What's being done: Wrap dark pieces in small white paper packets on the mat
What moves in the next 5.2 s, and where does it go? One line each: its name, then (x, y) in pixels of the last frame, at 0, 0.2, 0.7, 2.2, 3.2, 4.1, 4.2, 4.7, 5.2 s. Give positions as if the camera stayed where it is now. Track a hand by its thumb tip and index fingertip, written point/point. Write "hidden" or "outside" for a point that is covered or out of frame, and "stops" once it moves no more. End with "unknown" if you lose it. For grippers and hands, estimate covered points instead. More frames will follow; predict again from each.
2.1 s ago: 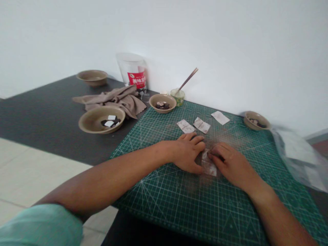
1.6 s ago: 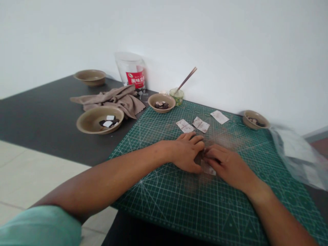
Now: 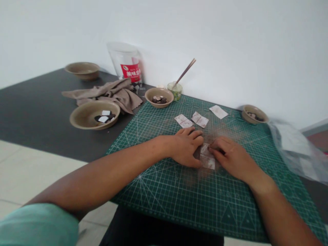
small dark flat piece: (210, 148) (203, 155) (209, 148) (209, 154) (210, 149) (203, 152) (210, 146) (206, 160) (210, 144)
right hand: (211, 151)/(210, 154) (208, 158)/(205, 160) (210, 154)/(208, 156) (210, 157)/(211, 160) (210, 153)/(210, 157) (210, 155)/(207, 158) (212, 152)/(210, 154) (210, 159)/(209, 164) (212, 150)/(211, 153)

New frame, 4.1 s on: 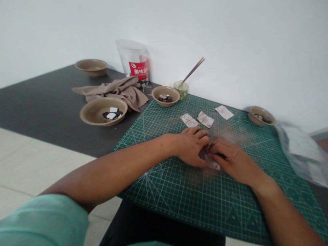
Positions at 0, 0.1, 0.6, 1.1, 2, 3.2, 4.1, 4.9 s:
small dark flat piece: (209, 152) (216, 146) (211, 160) (216, 145) (210, 153) (229, 140) (231, 140) (192, 171)
left hand: (208, 167)/(208, 144) (208, 167)/(208, 144) (208, 168)/(208, 145) (208, 167)/(208, 144) (207, 167)/(209, 144) (232, 137)/(233, 139) (235, 145)/(235, 142) (222, 120)/(219, 129)
right hand: (216, 155)/(213, 158) (217, 152)/(216, 155) (216, 159)/(214, 164) (218, 151)/(217, 153) (213, 156)/(212, 159) (232, 142)/(230, 138) (233, 143)/(227, 135) (201, 179)/(192, 178)

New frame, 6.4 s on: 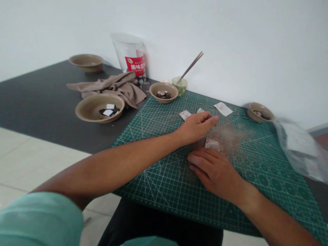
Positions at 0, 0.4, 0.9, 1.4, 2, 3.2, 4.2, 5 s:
small dark flat piece: (190, 162) (192, 162) (196, 158) (230, 137) (225, 136) (225, 135) (230, 137) (213, 146)
left hand: (219, 117)/(213, 128) (219, 117)/(213, 128) (219, 118)/(213, 127) (231, 137)/(232, 130) (236, 144)/(238, 132) (235, 146)/(235, 138) (232, 145)/(241, 135) (208, 148)/(213, 142)
right hand: (193, 168)/(187, 160) (195, 168)/(189, 154) (201, 164)/(195, 156) (235, 140)/(232, 135) (228, 139)/(223, 133) (228, 137)/(224, 130) (235, 138)/(228, 131) (213, 150)/(211, 148)

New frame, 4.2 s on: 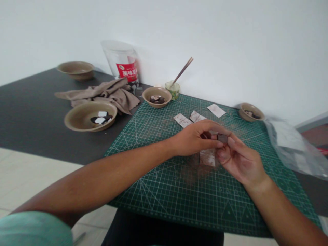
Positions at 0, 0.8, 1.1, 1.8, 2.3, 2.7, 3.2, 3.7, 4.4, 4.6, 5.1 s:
small dark flat piece: (222, 139) (208, 148) (205, 150) (204, 150) (204, 150) (202, 148) (206, 142) (205, 152) (207, 146) (202, 147) (204, 140)
left hand: (225, 146)/(232, 136) (204, 150)/(208, 144) (203, 155)/(206, 145) (202, 157)/(204, 142) (203, 156)/(200, 143) (202, 157)/(201, 140) stops
right hand: (228, 139)/(220, 132) (209, 152)/(207, 150) (208, 155)/(204, 153) (208, 154)/(203, 153) (208, 153)/(202, 152) (207, 150)/(203, 151) (208, 147)/(207, 148) (206, 152)/(205, 155) (208, 149)/(209, 152) (206, 150)/(205, 152) (208, 144)/(207, 146)

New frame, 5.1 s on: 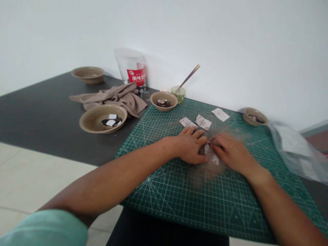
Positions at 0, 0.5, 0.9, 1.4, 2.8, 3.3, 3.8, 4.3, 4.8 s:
small dark flat piece: (210, 143) (215, 146) (215, 146) (211, 154) (211, 153) (212, 153) (211, 153) (211, 155) (213, 148)
right hand: (215, 148)/(213, 149) (216, 150)/(216, 153) (216, 151)/(215, 153) (215, 157)/(212, 160) (212, 156)/(213, 159) (212, 157)/(213, 159) (212, 157)/(212, 160) (214, 157)/(212, 160) (214, 152)/(212, 154)

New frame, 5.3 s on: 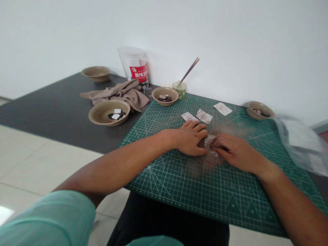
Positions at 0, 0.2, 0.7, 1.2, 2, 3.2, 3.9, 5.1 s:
small dark flat piece: (212, 146) (208, 140) (214, 144) (206, 143) (207, 139) (215, 147) (212, 144) (206, 144)

